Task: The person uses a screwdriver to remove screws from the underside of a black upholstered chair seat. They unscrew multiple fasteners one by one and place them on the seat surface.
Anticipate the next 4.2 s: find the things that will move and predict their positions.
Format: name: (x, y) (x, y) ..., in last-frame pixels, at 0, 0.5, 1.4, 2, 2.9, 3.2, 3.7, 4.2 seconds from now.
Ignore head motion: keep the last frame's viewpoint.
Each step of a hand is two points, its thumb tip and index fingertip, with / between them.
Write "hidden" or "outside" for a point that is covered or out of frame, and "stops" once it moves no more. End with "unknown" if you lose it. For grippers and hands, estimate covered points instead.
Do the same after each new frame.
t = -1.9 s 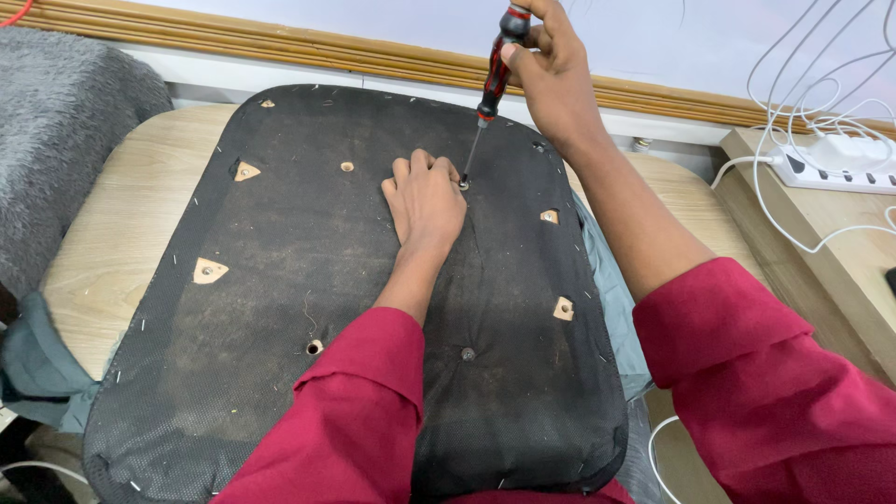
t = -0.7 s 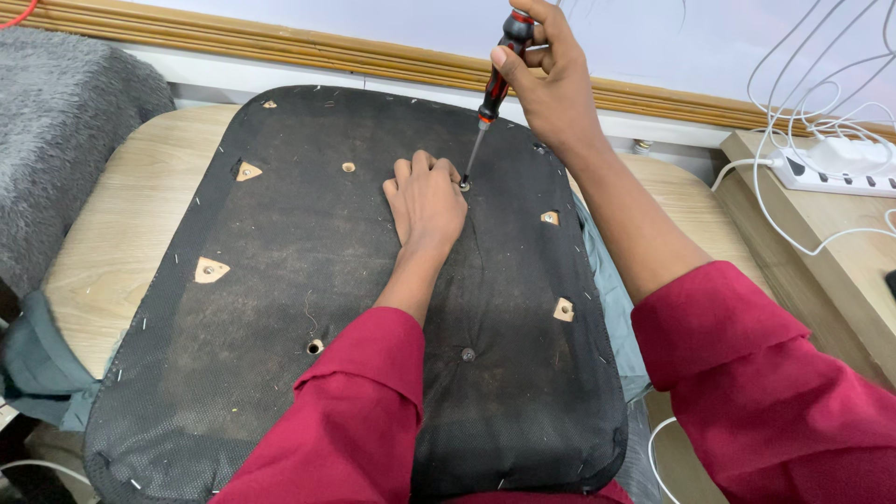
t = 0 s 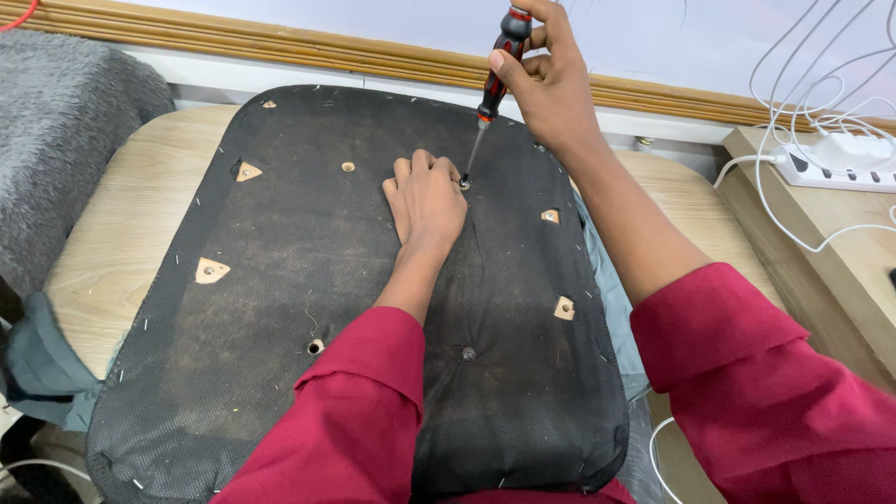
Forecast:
red and black screwdriver: (491, 101) (490, 98) (488, 99) (488, 100) (519, 180) (509, 201) (505, 215) (510, 214)
left hand: (452, 185)/(456, 178) (451, 184)/(455, 178) (452, 183)/(456, 178) (453, 184)/(456, 178) (461, 185)/(466, 174) (470, 184)/(463, 175) stops
right hand: (497, 60)/(515, 6) (512, 55)/(515, 1) (489, 59)/(510, 2) (497, 56)/(510, 5) (525, 135)/(542, 105) (510, 159)/(524, 133) (499, 172)/(516, 145) (508, 173)/(528, 147)

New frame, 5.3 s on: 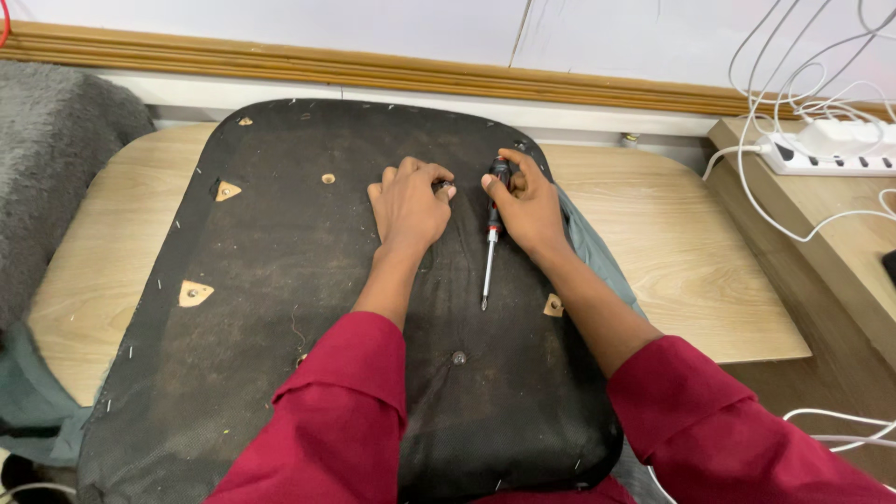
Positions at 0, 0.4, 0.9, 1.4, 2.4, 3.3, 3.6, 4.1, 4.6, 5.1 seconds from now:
red and black screwdriver: (496, 221) (496, 223) (494, 224) (496, 223) (501, 225) (508, 213) (511, 206) (510, 207) (513, 215) (514, 218)
right hand: (486, 181)/(502, 153) (488, 183)/(503, 156) (487, 184)/(503, 155) (489, 183)/(504, 155) (495, 180)/(509, 154) (498, 174)/(507, 147) (499, 169)/(508, 144) (501, 167)/(512, 140) (505, 174)/(517, 146) (505, 176)/(519, 149)

